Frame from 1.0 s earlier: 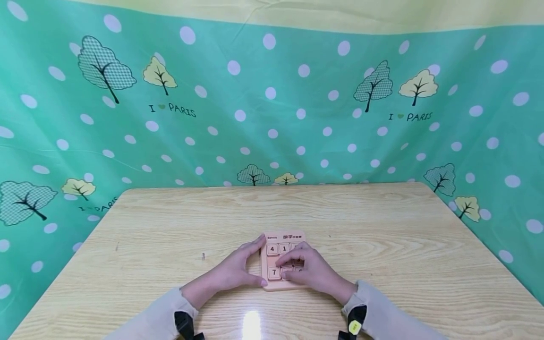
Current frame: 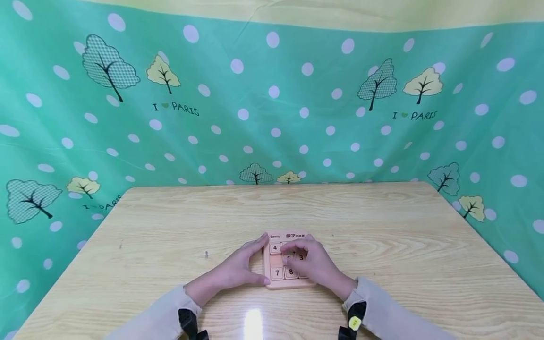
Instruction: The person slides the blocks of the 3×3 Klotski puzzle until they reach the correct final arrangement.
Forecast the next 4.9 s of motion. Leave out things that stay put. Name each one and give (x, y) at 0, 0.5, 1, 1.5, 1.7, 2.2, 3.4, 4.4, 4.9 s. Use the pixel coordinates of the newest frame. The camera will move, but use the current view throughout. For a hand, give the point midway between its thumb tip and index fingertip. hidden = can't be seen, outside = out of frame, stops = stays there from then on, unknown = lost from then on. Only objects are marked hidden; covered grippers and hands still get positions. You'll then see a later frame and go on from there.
wooden tile number 4: (275, 247) (275, 248) (275, 253) (277, 260) stops
wooden tile number 1: (287, 246) (287, 246) (287, 246) (287, 246) (288, 247) (288, 248) (277, 248) stops
right hand: (279, 258) (277, 250) (276, 254) (277, 261) (278, 261) (287, 249) (279, 249) (294, 248) (302, 248)

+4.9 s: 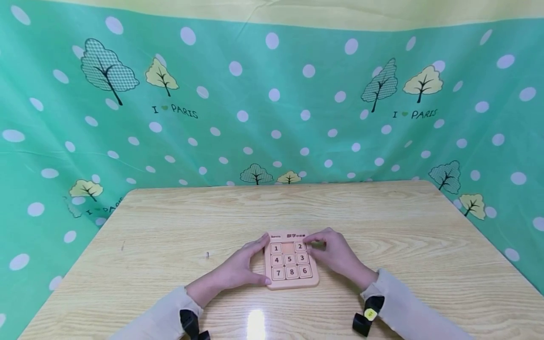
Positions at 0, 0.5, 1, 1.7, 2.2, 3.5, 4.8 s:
wooden tile number 2: (300, 246) (296, 247) (289, 248) stops
wooden tile number 3: (303, 258) (303, 258) (303, 258) (303, 258) (303, 258) (302, 253) (301, 247)
right hand: (303, 249) (298, 249) (291, 250) (292, 251) (299, 260) (299, 255) (298, 249)

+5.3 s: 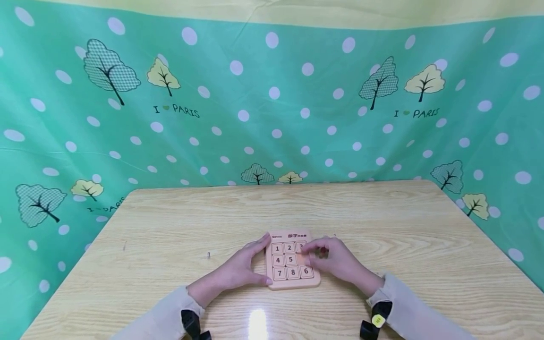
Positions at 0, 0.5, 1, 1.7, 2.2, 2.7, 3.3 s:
wooden tile number 6: (306, 271) (306, 271) (306, 271) (304, 260) stops
right hand: (300, 259) (305, 269) (305, 271) (302, 262) stops

